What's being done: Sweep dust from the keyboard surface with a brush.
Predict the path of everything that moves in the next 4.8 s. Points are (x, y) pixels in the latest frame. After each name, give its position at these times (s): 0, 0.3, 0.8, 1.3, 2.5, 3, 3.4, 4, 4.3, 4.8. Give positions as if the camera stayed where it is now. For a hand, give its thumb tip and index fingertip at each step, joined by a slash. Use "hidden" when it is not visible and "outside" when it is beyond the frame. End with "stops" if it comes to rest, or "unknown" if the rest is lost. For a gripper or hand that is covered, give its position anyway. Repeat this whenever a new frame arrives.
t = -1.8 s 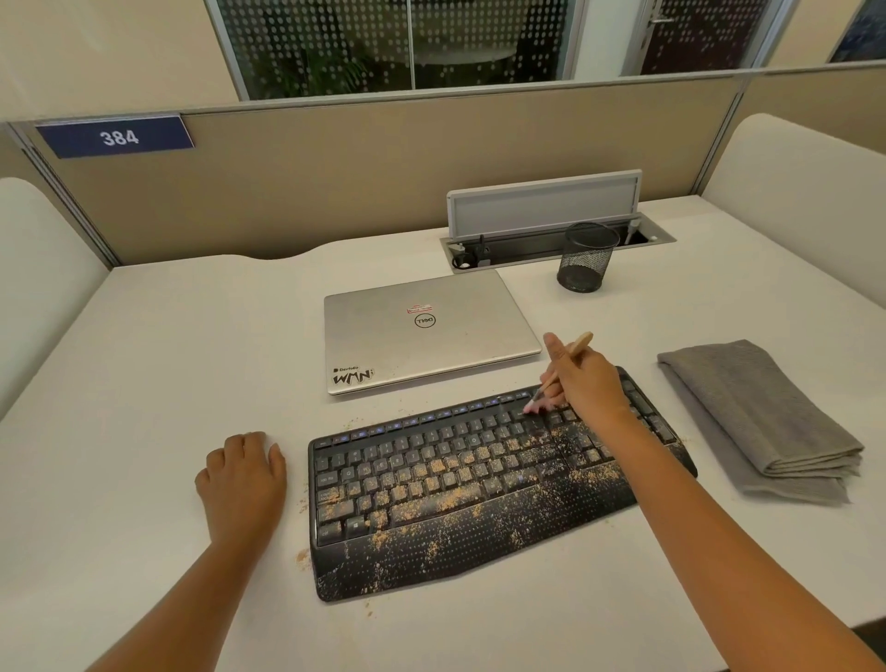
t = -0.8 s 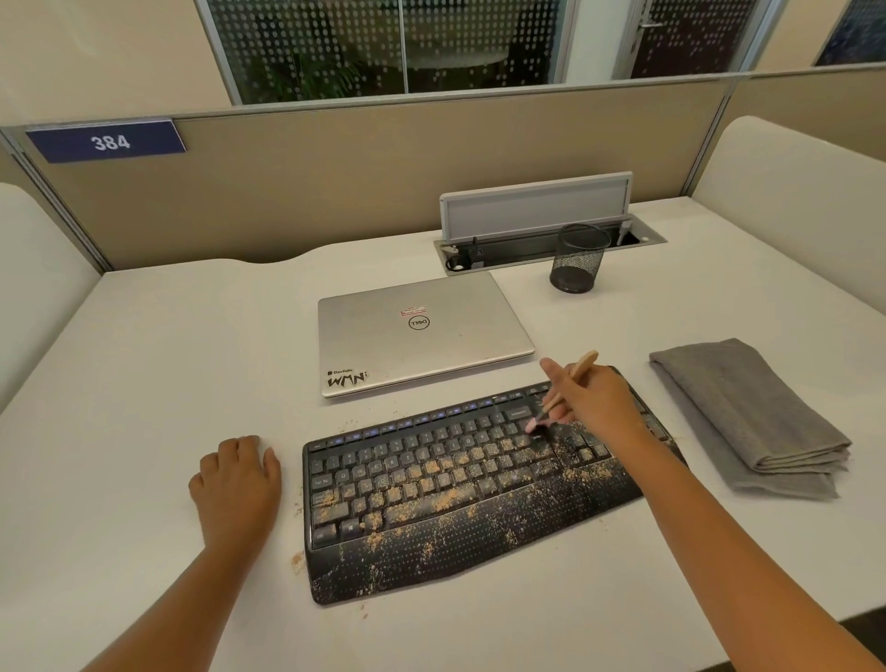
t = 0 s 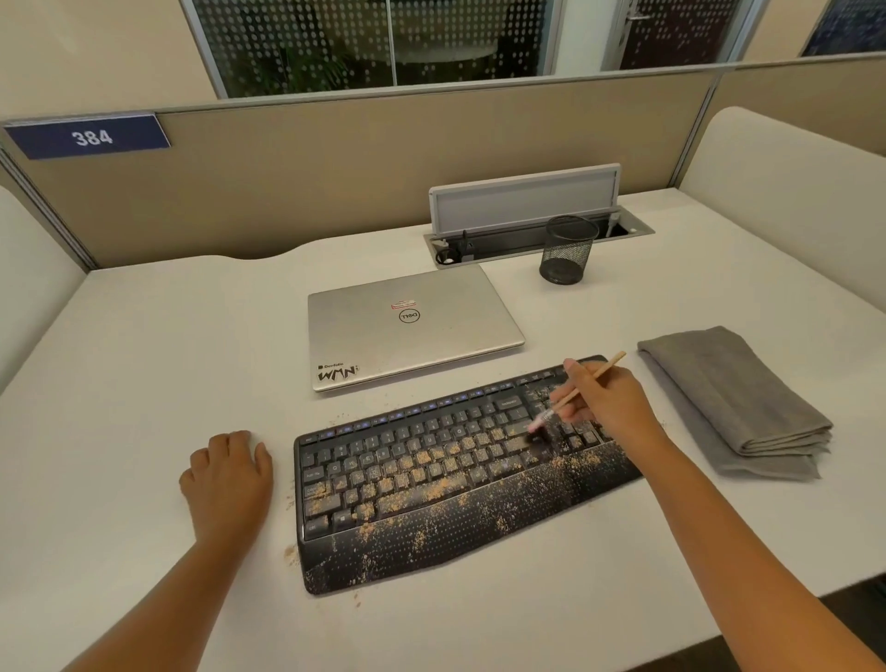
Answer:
small wooden-handled brush with pink bristles: (569, 398) (581, 422) (591, 429) (600, 469) (574, 442) (543, 437) (526, 425) (495, 426) (510, 420) (492, 397)
right hand: (564, 364)/(554, 395) (575, 388)/(566, 413) (581, 408)/(577, 420) (584, 448)/(594, 470) (556, 431)/(564, 452) (523, 406)/(543, 439) (510, 402)/(519, 422) (472, 400)/(498, 423) (471, 406)/(507, 427) (467, 376)/(486, 404)

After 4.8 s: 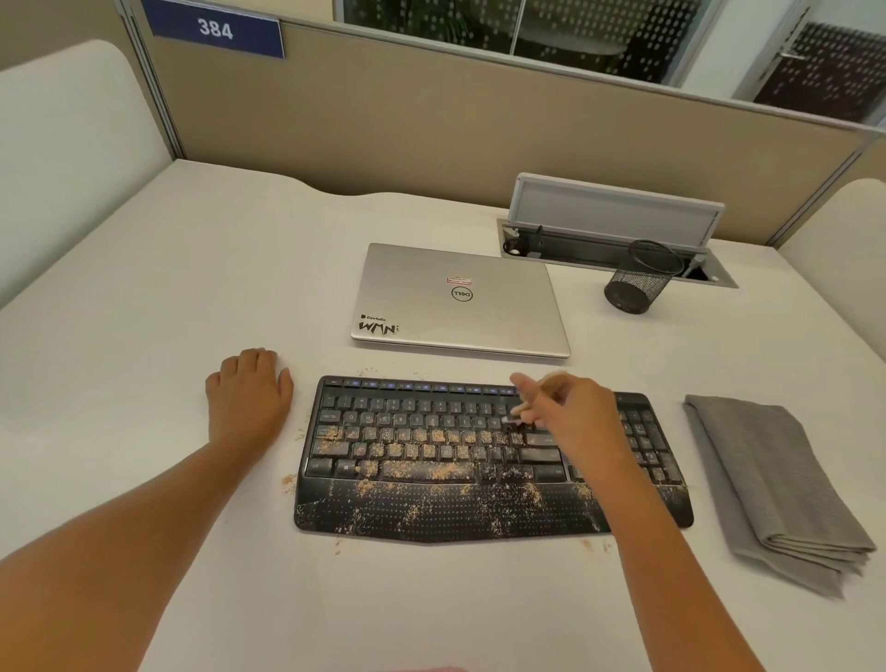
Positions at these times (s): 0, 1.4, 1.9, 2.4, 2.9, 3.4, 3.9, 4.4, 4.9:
small wooden-handled brush with pink bristles: (530, 402) (529, 410) (524, 409) (552, 414) (567, 406) (580, 400) (566, 402) (544, 395) (542, 395)
right hand: (513, 372)/(521, 406) (518, 371)/(517, 410) (507, 372)/(519, 415) (562, 376)/(551, 405) (583, 375)/(568, 394) (582, 381)/(586, 397) (555, 369)/(568, 393) (537, 364)/(550, 390) (532, 364)/(539, 389)

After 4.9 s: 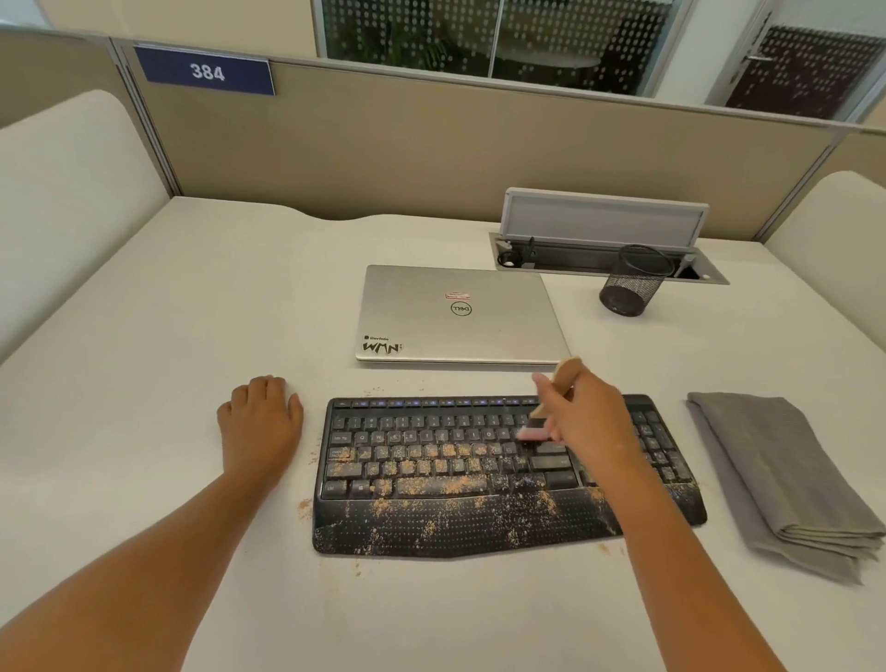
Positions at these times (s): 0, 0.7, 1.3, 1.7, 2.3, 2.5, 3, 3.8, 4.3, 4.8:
small wooden-handled brush with pink bristles: (548, 403) (508, 406) (473, 402) (459, 391) (412, 401) (363, 410) (364, 395) (333, 408) (363, 401) (383, 401)
right hand: (536, 373)/(544, 397) (489, 378)/(502, 401) (448, 375)/(462, 383) (435, 363)/(451, 378) (389, 381)/(398, 393) (344, 388)/(356, 407) (347, 376)/(357, 396) (318, 378)/(339, 407) (346, 380)/(365, 404) (364, 379)/(375, 393)

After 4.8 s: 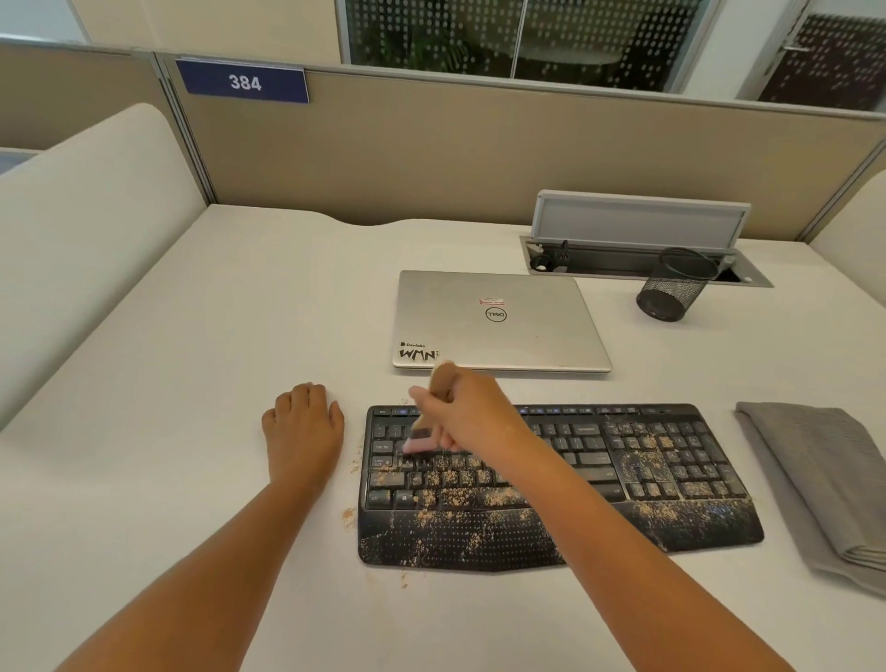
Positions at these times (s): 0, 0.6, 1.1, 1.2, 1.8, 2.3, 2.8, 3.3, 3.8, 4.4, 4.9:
small wooden-handled brush with pink bristles: (429, 412) (460, 417) (525, 414) (559, 417) (633, 431) (536, 437) (513, 436) (525, 432) (499, 431) (480, 442) (477, 426)
right hand: (410, 389)/(422, 403) (442, 393)/(450, 411) (516, 392)/(526, 415) (545, 396)/(555, 413) (625, 414)/(635, 429) (530, 412)/(539, 432) (497, 418)/(506, 433) (506, 416)/(516, 430) (479, 417)/(501, 448) (464, 432)/(474, 443) (470, 416)/(460, 427)

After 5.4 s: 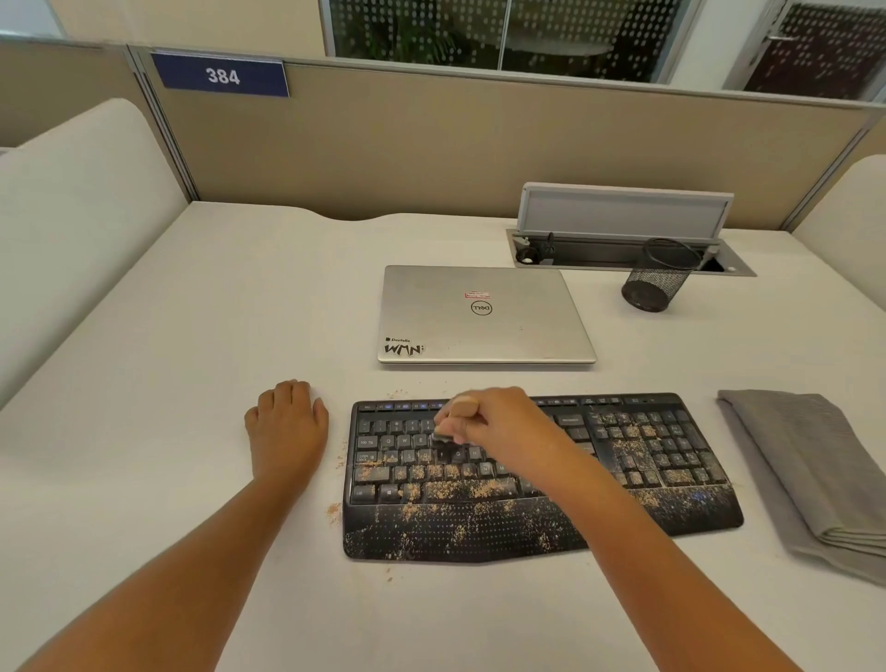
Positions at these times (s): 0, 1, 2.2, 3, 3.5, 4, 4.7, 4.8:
small wooden-handled brush with pink bristles: (453, 423) (425, 450) (395, 441) (364, 443) (388, 437) (397, 430) (423, 438) (460, 435)
right hand: (443, 416)/(437, 425) (410, 440)/(419, 450) (379, 431)/(386, 440) (347, 439)/(361, 448) (365, 428)/(379, 434) (374, 422)/(387, 429) (410, 430)/(421, 433) (441, 425)/(453, 422)

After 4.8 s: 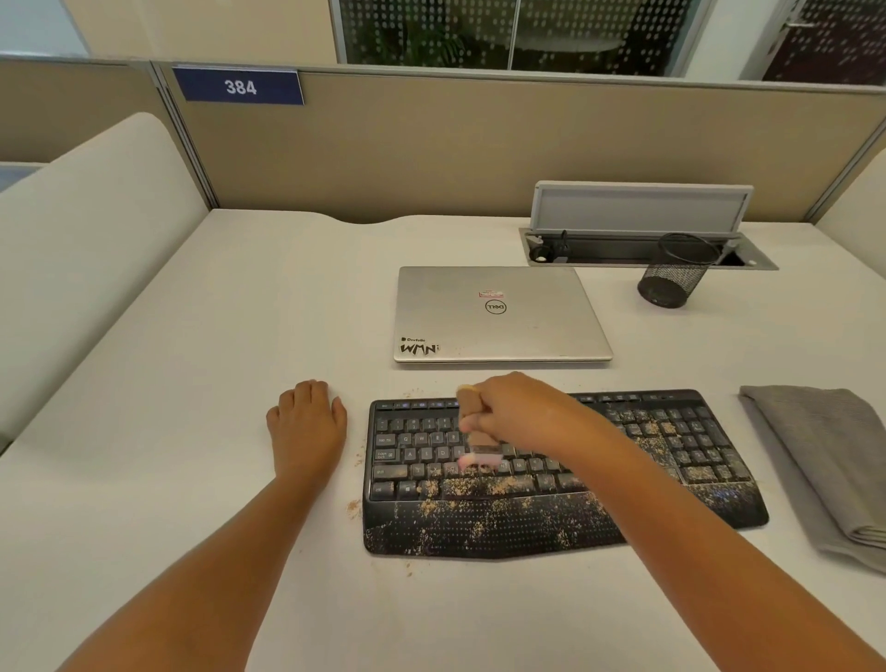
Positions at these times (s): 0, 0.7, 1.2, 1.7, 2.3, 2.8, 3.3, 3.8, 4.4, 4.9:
small wooden-handled brush with pink bristles: (476, 432) (511, 428) (575, 422) (563, 425) (518, 437) (529, 427) (515, 423) (500, 440) (492, 421) (483, 427)
right hand: (457, 422)/(469, 420) (505, 413)/(499, 421) (565, 412)/(556, 419) (541, 403)/(542, 409) (508, 406)/(505, 420) (526, 400)/(524, 419) (511, 406)/(510, 423) (494, 416)/(496, 429) (490, 402)/(486, 417) (478, 411)/(481, 429)

